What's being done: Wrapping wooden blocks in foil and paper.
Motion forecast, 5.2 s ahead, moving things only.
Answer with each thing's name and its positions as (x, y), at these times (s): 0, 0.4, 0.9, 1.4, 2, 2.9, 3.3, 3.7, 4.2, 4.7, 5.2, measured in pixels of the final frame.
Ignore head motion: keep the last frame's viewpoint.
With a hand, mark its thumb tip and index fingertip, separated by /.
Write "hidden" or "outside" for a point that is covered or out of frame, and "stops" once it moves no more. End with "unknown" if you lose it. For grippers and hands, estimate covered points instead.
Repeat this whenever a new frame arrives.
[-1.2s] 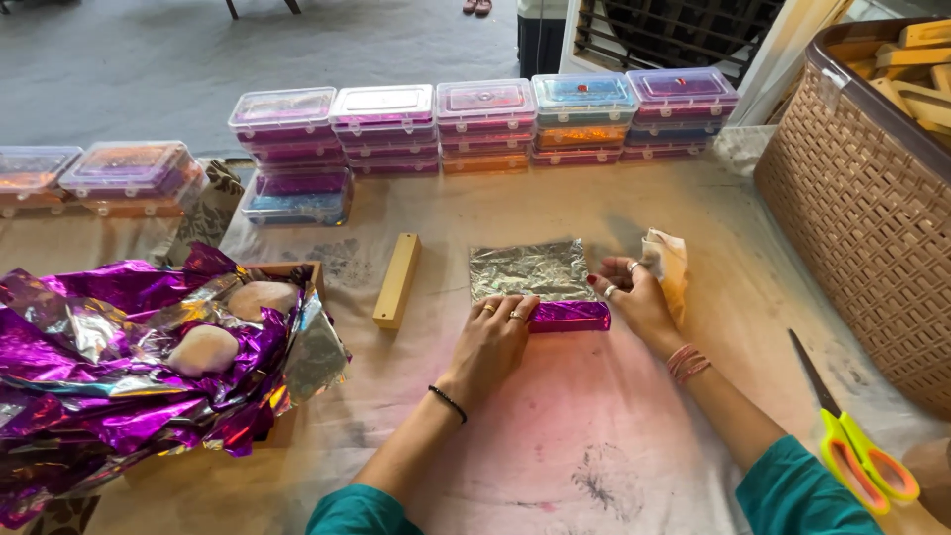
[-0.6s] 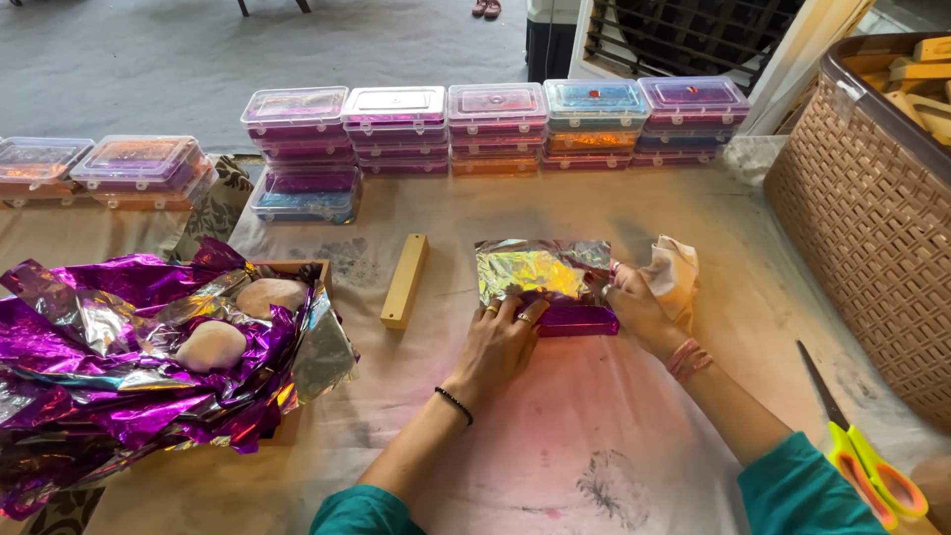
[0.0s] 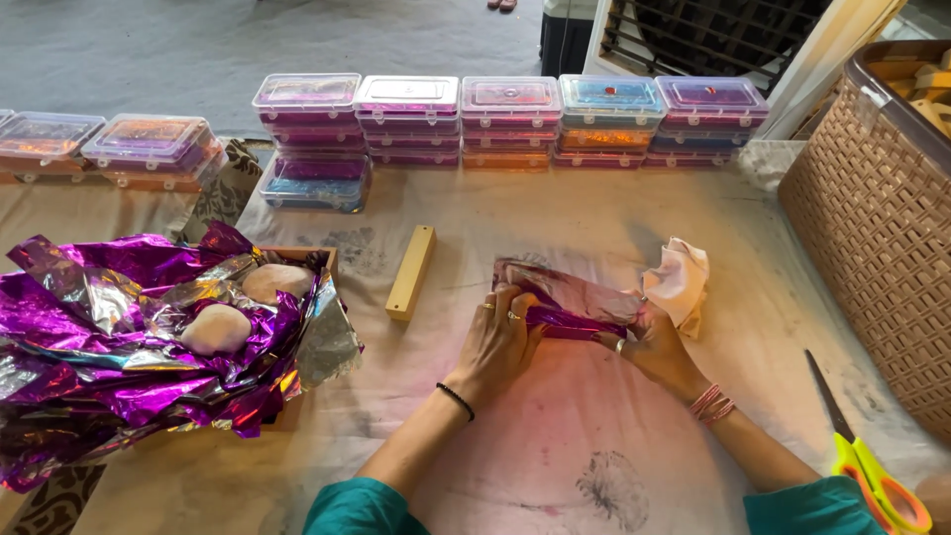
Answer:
wooden block in purple foil: (568, 315) (562, 313) (558, 321) (557, 327) (562, 324) (558, 322) (554, 319) (551, 322) (549, 318) (545, 317) (552, 301)
left hand: (540, 330)/(531, 299) (502, 299)/(470, 258) (508, 321)/(524, 293) (521, 316)/(528, 309) (535, 343)/(534, 311) (525, 317)/(524, 309) (515, 307)/(519, 302) (526, 327)/(525, 308) (522, 319)/(514, 308) (521, 312)/(515, 302) (506, 292)/(497, 281)
right hand: (599, 336)/(596, 314) (596, 330)/(596, 308) (599, 330)/(599, 306) (605, 323)/(597, 316) (605, 321)/(599, 312) (618, 336)/(591, 314) (595, 317)/(589, 316) (598, 316)/(587, 304) (606, 322)/(590, 311) (583, 335)/(580, 305) (585, 324)/(591, 294)

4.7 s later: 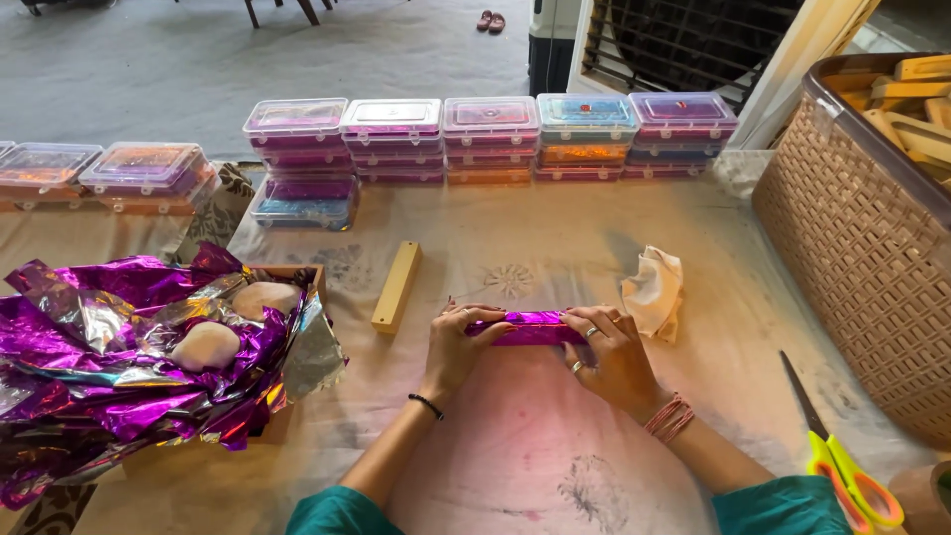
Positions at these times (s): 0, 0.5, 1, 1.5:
wooden block in purple foil: (530, 328) (536, 312) (570, 272) (576, 269)
left hand: (506, 324)/(501, 315) (491, 305)/(482, 294) (514, 338)/(506, 294) (530, 343)/(509, 300)
right hand: (569, 345)/(564, 315) (570, 334)/(575, 304) (602, 285)/(598, 287) (623, 270)/(624, 268)

